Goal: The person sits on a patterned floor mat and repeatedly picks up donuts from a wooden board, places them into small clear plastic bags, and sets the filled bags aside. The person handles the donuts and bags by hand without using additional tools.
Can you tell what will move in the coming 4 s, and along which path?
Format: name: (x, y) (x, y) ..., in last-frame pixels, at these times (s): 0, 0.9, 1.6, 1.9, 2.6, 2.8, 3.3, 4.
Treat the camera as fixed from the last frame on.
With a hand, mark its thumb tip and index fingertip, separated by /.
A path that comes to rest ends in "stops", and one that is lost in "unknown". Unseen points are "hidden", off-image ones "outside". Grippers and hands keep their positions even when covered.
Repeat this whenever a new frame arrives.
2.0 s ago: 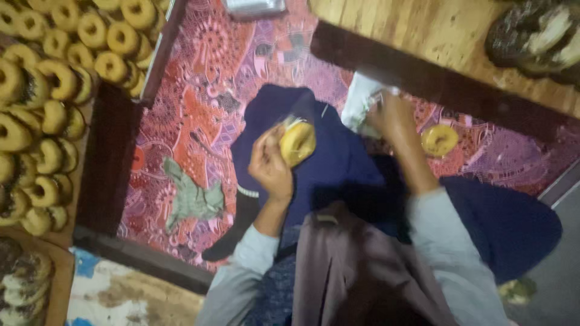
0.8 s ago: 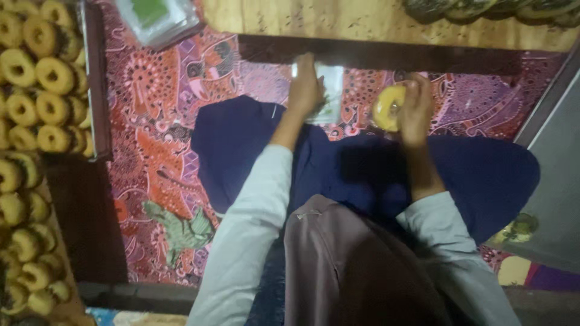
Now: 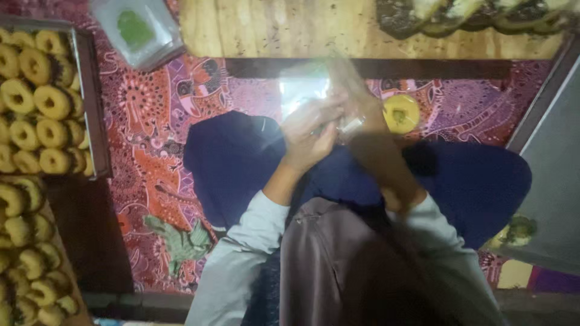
chocolate and cheese donut: (406, 15) (340, 57) (292, 76) (251, 173) (232, 203) (249, 191) (238, 188) (304, 158)
clear plastic bag with green logo: (331, 95) (298, 46) (287, 92) (245, 176) (223, 201) (242, 192) (234, 189) (304, 161)
left hand: (335, 116)/(340, 108) (265, 42)/(291, 4) (329, 151)/(323, 141) (230, 185)/(231, 177) (201, 205)/(204, 193) (211, 201)/(185, 191) (209, 199)/(212, 193) (287, 170)/(282, 176)
right hand: (339, 108)/(332, 76) (329, 98)/(364, 37) (308, 110)/(314, 66) (249, 184)/(250, 166) (265, 163)/(273, 143) (267, 186)/(259, 169) (246, 171)/(249, 177) (311, 154)/(312, 139)

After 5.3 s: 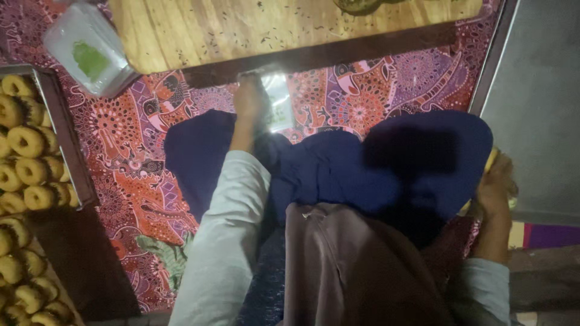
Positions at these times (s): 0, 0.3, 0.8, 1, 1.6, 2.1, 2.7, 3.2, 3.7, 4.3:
chocolate and cheese donut: (361, 5) (361, 5) (361, 5) (361, 5) outside (283, 39) (220, 183) (203, 205) (218, 194) (210, 176)
clear plastic bag with green logo: (272, 100) (268, 99) (274, 110) (306, 87) (259, 48) (288, 43) (226, 173) (217, 194) (228, 185) (221, 166)
left hand: (257, 84)/(254, 79) (271, 102)/(272, 92) (254, 89)/(240, 73) (292, 120)/(238, 82) (215, 33)/(232, 19) (266, 62)/(291, 39) (193, 191)/(198, 183) (189, 195)/(189, 187) (172, 196)/(187, 180) (191, 195)/(195, 198)
right hand: (509, 149)/(526, 149) (376, 103)/(388, 79) (289, 112)/(277, 90) (297, 113)/(286, 74) (348, 37)/outside (265, 81)/(293, 23) (216, 189)/(216, 174) (181, 201)/(160, 191) (227, 188)/(218, 176) (227, 166)/(238, 169)

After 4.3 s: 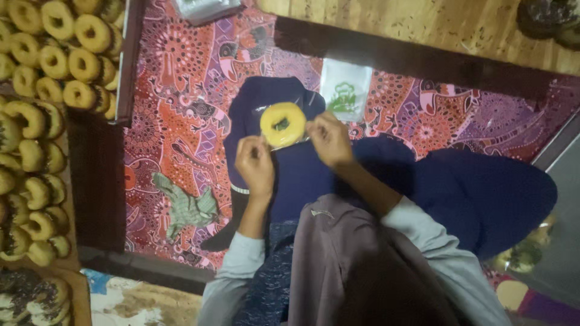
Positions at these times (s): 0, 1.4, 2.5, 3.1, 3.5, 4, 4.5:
chocolate and cheese donut: (283, 124) hidden (411, 126) stops
clear plastic bag with green logo: (286, 120) hidden hidden (408, 130) stops
chocolate and cheese donut: (546, 16) (546, 16) (432, 20) (307, 137) (286, 166) (283, 151) (271, 124)
clear plastic bag with green logo: hidden (459, 29) (459, 17) (311, 139) (284, 166) (282, 149) (270, 128)
left hand: (263, 135)/(263, 140) (445, 40)/outside (468, 87)/(428, 34) (286, 146)/(291, 143) (267, 151)/(268, 143) (274, 166)/(251, 146) (243, 147)/(250, 153)
right hand: (307, 121)/(315, 129) (442, 79)/(462, 48) (429, 48)/outside (315, 143)/(314, 129) (273, 165)/(260, 149) (303, 156)/(299, 129) (302, 121)/(301, 126)

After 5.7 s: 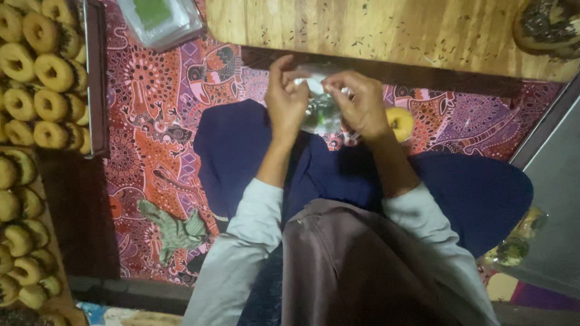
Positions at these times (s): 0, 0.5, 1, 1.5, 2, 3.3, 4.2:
chocolate and cheese donut: hidden hidden outside (227, 29) (237, 61) (260, 197) (271, 182)
clear plastic bag with green logo: (317, 100) (282, 59) (195, 28) (227, 31) (236, 66) (261, 194) (272, 178)
left hand: (307, 84)/(292, 57) (268, 73)/(237, 43) (154, 23)/(168, 3) (207, 39)/outside (286, 134)/(268, 108) (247, 173)/(250, 166) (252, 180)/(256, 168)
right hand: (333, 89)/(332, 81) (278, 91)/(266, 55) outside (231, 62)/outside (258, 89)/(256, 37) (252, 186)/(235, 171) (278, 156)/(266, 139)

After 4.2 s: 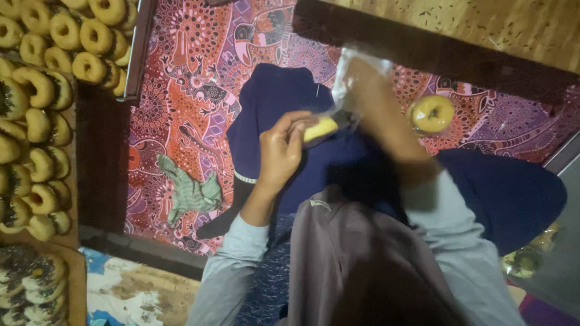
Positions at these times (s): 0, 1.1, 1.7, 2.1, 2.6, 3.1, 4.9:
chocolate and cheese donut: (318, 129) (300, 138) (293, 115) (445, 122) (440, 126) (575, 211) hidden
clear plastic bag with green logo: (320, 125) (300, 134) (297, 113) (443, 123) (443, 124) (575, 211) hidden
clear plastic bag with green logo: hidden hidden hidden hidden hidden (374, 77) outside
left hand: (300, 123)/(306, 112) (264, 111)/(277, 98) (275, 120)/(275, 128) (427, 103)/(414, 100) (428, 117)/(428, 112) (378, 63)/(372, 47) outside
right hand: (335, 99)/(329, 78) (317, 125)/(308, 111) (320, 111)/(323, 113) (455, 111)/(455, 105) (467, 118)/(465, 107) outside outside

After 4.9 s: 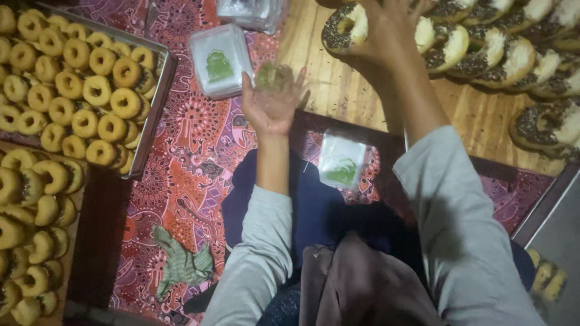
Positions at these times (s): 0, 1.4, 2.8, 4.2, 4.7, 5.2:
chocolate and cheese donut: (348, 30) (335, 154) (346, 143) (289, 230) (297, 226) (308, 219)
clear plastic bag with green logo: (275, 86) (308, 134) (351, 150) (288, 224) (297, 218) (308, 214)
left hand: (247, 78)/(264, 70) (281, 117)/(295, 107) (362, 193)/(364, 186) (270, 204)/(272, 199) (276, 208)/(280, 205) (264, 202)/(291, 194)
right hand: (342, 56)/outside (336, 174)/(351, 137) (358, 158)/(370, 132) (290, 222)/(290, 220) (305, 189)/(301, 171) (319, 201)/(309, 193)

